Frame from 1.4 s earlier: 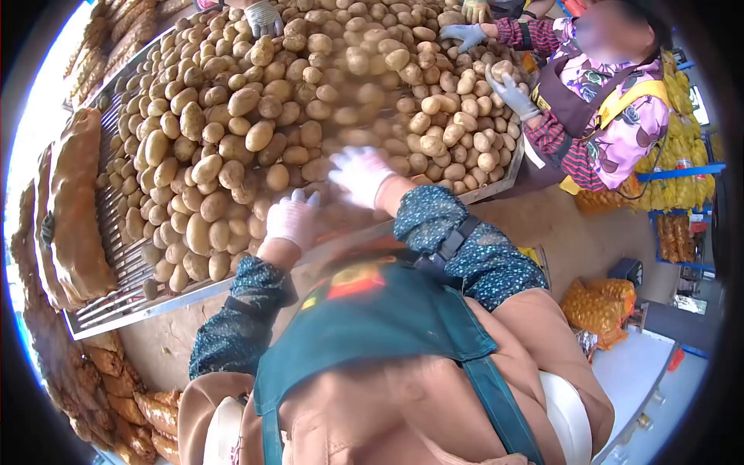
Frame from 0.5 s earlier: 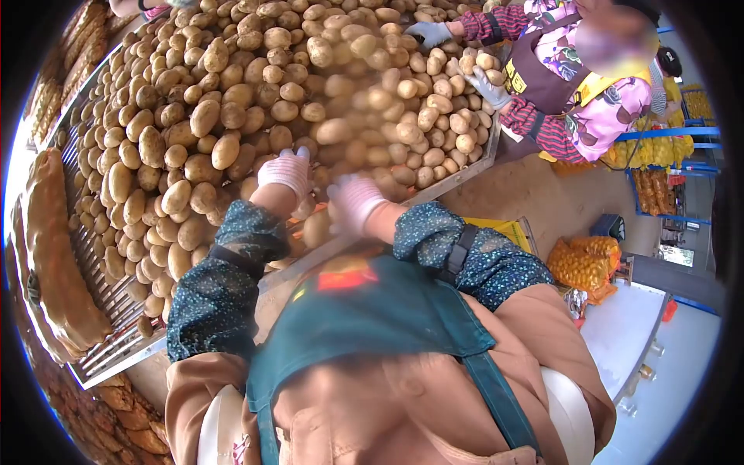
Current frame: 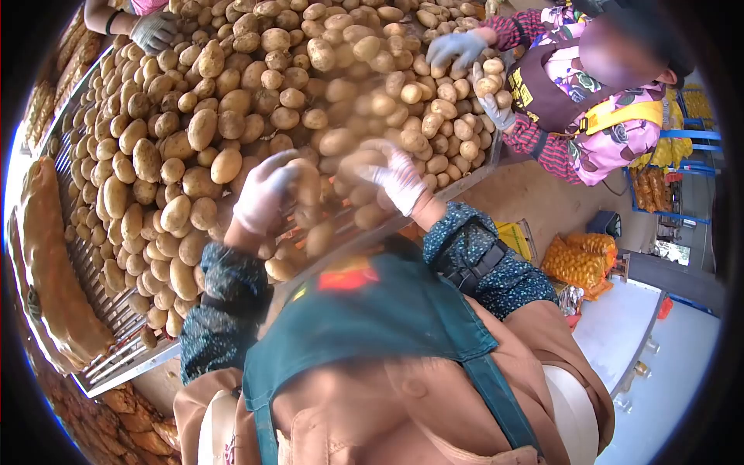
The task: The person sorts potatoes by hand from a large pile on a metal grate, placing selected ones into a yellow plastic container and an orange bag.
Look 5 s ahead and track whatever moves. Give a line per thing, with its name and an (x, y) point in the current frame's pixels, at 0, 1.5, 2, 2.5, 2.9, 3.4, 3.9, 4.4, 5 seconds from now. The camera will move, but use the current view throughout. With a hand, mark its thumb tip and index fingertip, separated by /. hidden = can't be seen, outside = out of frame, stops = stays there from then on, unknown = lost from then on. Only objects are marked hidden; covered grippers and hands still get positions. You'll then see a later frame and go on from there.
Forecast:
pair of large oblong potatoes: (305, 192) (259, 211) (359, 188) (385, 175) (326, 171) (298, 237) (285, 234) (275, 245) (294, 234)
small tan potato: hidden (317, 181) (526, 211) hidden hidden hidden hidden hidden hidden
bunch of three potatoes: hidden hidden hidden hidden hidden hidden (385, 191) (339, 199) (383, 161)
left hand: (297, 167)/(299, 158) (241, 196)/(266, 186) (343, 170)/(361, 192) (388, 150)/(397, 164) (316, 147)/(339, 149) (279, 225)/(301, 213) (266, 222)/(286, 206) (258, 236)/(277, 216) (274, 222)/(297, 207)
right hand: (357, 168)/(359, 147) (321, 185)/(312, 173) (525, 214)/(528, 208) (481, 375)/(487, 381) (501, 223)/(500, 210) (400, 200)/(395, 184) (360, 173)/(360, 180) (355, 204)/(332, 180) (400, 149)/(361, 153)

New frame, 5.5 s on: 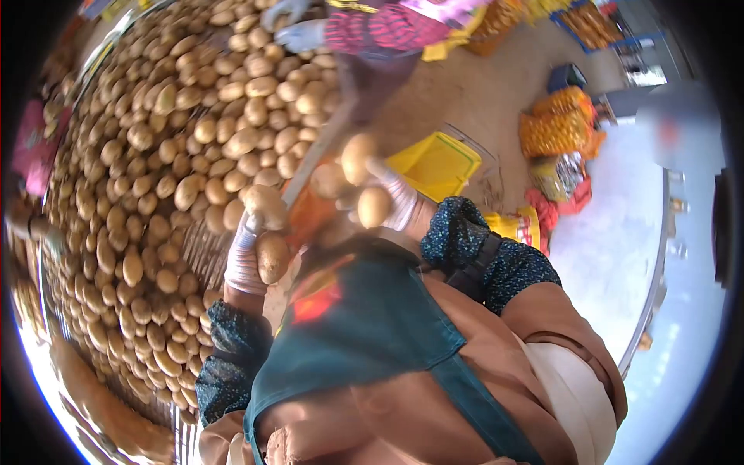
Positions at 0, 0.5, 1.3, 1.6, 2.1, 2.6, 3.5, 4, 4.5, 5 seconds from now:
pair of large oblong potatoes: (269, 230) (423, 183) hidden hidden hidden hidden hidden hidden hidden hidden
bunch of three potatoes: (356, 178) (462, 190) hidden hidden hidden hidden hidden hidden hidden hidden
round tan potato: hidden hidden (414, 151) (385, 161) (363, 174) (365, 176) (404, 173) (292, 183) hidden hidden
left hand: (252, 213)/(272, 203) (428, 163)/(429, 172) (407, 128)/(415, 138) (369, 148)/(378, 148) (342, 164)/(349, 163) (345, 161)/(362, 166) (335, 208)/(332, 200) (201, 326)/(183, 329) (220, 316)/(185, 316) (184, 316)/(173, 312)
right hand: (371, 155)/(342, 169) (472, 171)/(457, 176) (436, 170)/(422, 148) (399, 166)/(393, 153) (381, 170)/(376, 163) (381, 176)/(376, 169) (402, 190)/(395, 161) (295, 191)/(282, 177) (183, 296)/(170, 296) (200, 260)/(180, 259)

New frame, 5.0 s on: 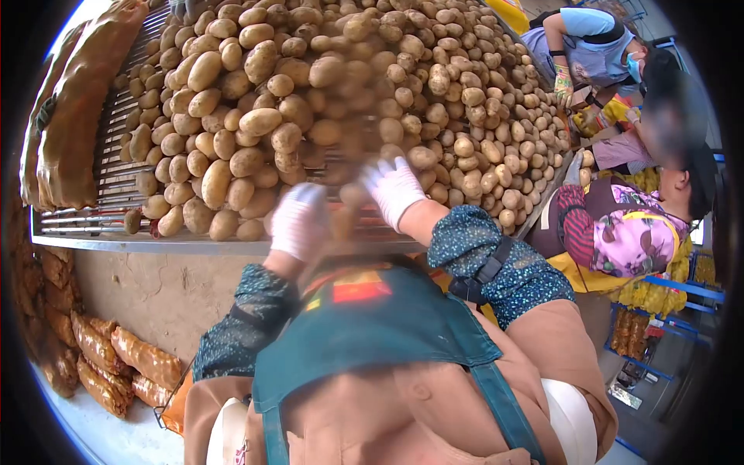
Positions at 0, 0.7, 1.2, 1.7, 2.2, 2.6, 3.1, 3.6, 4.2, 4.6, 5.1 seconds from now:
pair of oval potatoes: hidden hidden hidden hidden hidden hidden (322, 210) (382, 222) (467, 309) (496, 330) hidden
handful of tan potatoes: hidden hidden hidden hidden hidden hidden (378, 193) (448, 233) (476, 346) (488, 350) hidden
left hand: (324, 206)/(322, 191) (310, 186)/(279, 152) (320, 208)/(282, 161) (306, 208)/(289, 165) (336, 215)/(335, 189) (322, 222)/(336, 194) (326, 188)/(340, 192) (379, 181)/(404, 202) (485, 291)/(476, 303) (506, 320)/(497, 333) (472, 250)/(463, 241)
right hand: (380, 197)/(365, 172) (373, 201)/(364, 178) (383, 197)/(379, 186) (364, 161)/(366, 136) (390, 202)/(380, 182) (430, 191)/(433, 182) (372, 200)/(380, 193) (469, 210)/(436, 207) (489, 337)/(480, 333) (496, 349)/(494, 344) (498, 302)/(493, 297)

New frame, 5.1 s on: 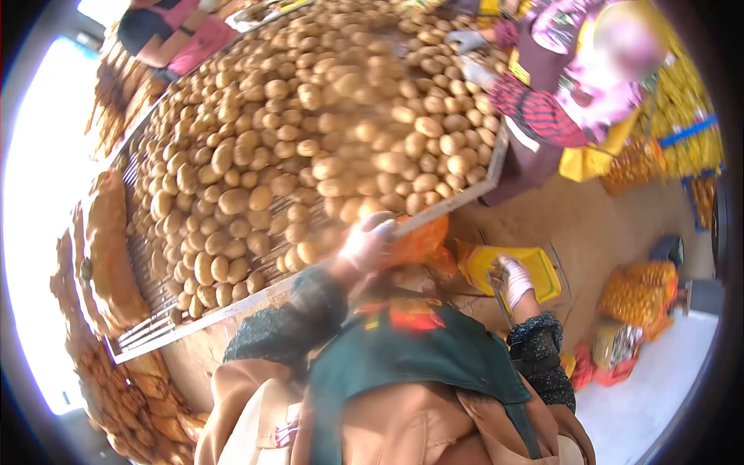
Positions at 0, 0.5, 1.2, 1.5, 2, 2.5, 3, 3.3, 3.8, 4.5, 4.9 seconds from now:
pair of round potatoes: hidden hidden hidden (231, 225) (240, 248) (233, 241) (237, 253) (248, 230) (306, 221) (485, 290) hidden
large tan potato: hidden hidden hidden hidden (238, 209) (237, 210) (248, 196) (280, 195) (351, 202) (511, 316) hidden
left hand: (392, 222)/(394, 217) (272, 213)/(263, 189) (225, 230)/(215, 212) (219, 216)/(225, 213) (230, 232)/(238, 227) (219, 234)/(247, 216) (215, 241)/(245, 231) (222, 210)/(261, 201) (287, 190)/(328, 191) (497, 265)/(500, 282) (512, 266)/(507, 269)
right hand: (501, 256)/(497, 252) (298, 195)/(300, 184) (250, 177)/(256, 160) (262, 178)/(263, 163) (271, 207)/(279, 185) (240, 215)/(235, 202) (236, 198)/(238, 181) (269, 184)/(270, 180) (330, 183)/(356, 161) (532, 308)/(522, 307) (527, 310)/(526, 302)

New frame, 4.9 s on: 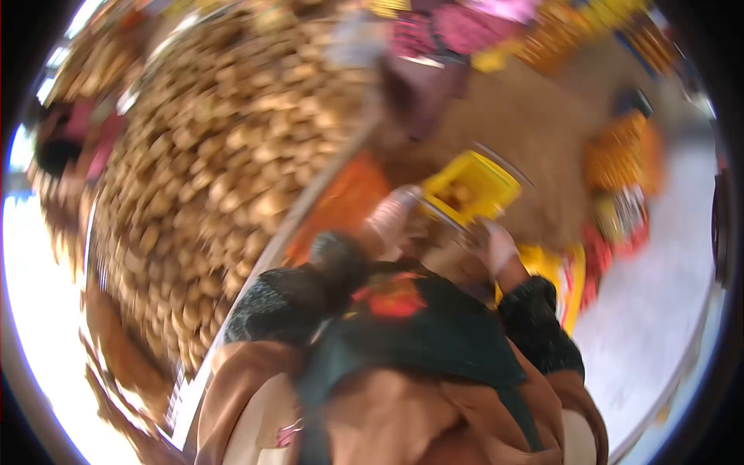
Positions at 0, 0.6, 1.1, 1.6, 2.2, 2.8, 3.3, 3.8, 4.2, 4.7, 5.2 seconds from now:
oval tan potato: hidden hidden hidden hidden hidden hidden hidden (157, 246) (172, 230) (232, 199) hidden
long potato and round potato pair: hidden hidden hidden hidden hidden hidden (199, 203) (180, 210) (172, 230) (229, 201) (419, 199)
left hand: (416, 193)/(421, 197) (209, 292)/(195, 289) (215, 277)/(197, 271) (212, 272)/(195, 260) (212, 263)/(190, 252) (204, 258)/(192, 241) (199, 244)/(189, 236) (147, 251)/(162, 235) (161, 231)/(175, 218) (215, 185)/(244, 184) (358, 165)/(371, 179)
right hand: (470, 227)/(468, 218) (257, 238)/(256, 227) (194, 262)/(182, 258) (183, 253)/(192, 247) (160, 203)/(159, 189) (188, 223)/(174, 199) (189, 205)/(192, 196) (165, 205)/(179, 200) (161, 222)/(167, 207) (214, 180)/(222, 185) (431, 171)/(401, 177)

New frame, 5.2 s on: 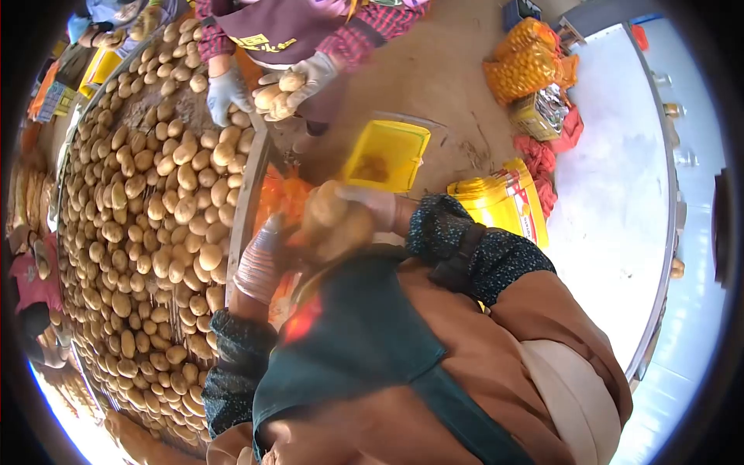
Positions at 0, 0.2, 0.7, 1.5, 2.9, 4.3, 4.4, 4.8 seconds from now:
long potato and round potato pair: (338, 214) (384, 185) (394, 157) hidden hidden hidden hidden hidden
pair of pale potatoes: hidden hidden hidden hidden (142, 342) (153, 359) (157, 357) (152, 348)
large and small potato pair: hidden hidden hidden hidden hidden hidden (126, 277) (128, 299)
left hand: (273, 214)/(290, 215) (255, 223)/(270, 221) (218, 281)/(226, 273) (140, 290)/(142, 277) (134, 346)/(135, 322) (139, 361)/(144, 340) (143, 360)/(146, 339) (137, 352)/(144, 328)
right hand: (337, 186)/(315, 201) (392, 156)/(372, 165) (400, 147)/(394, 150) (189, 244)/(186, 236) (137, 295)/(123, 288) (140, 277)/(137, 263) (127, 288)/(131, 271) (126, 304)/(124, 293)

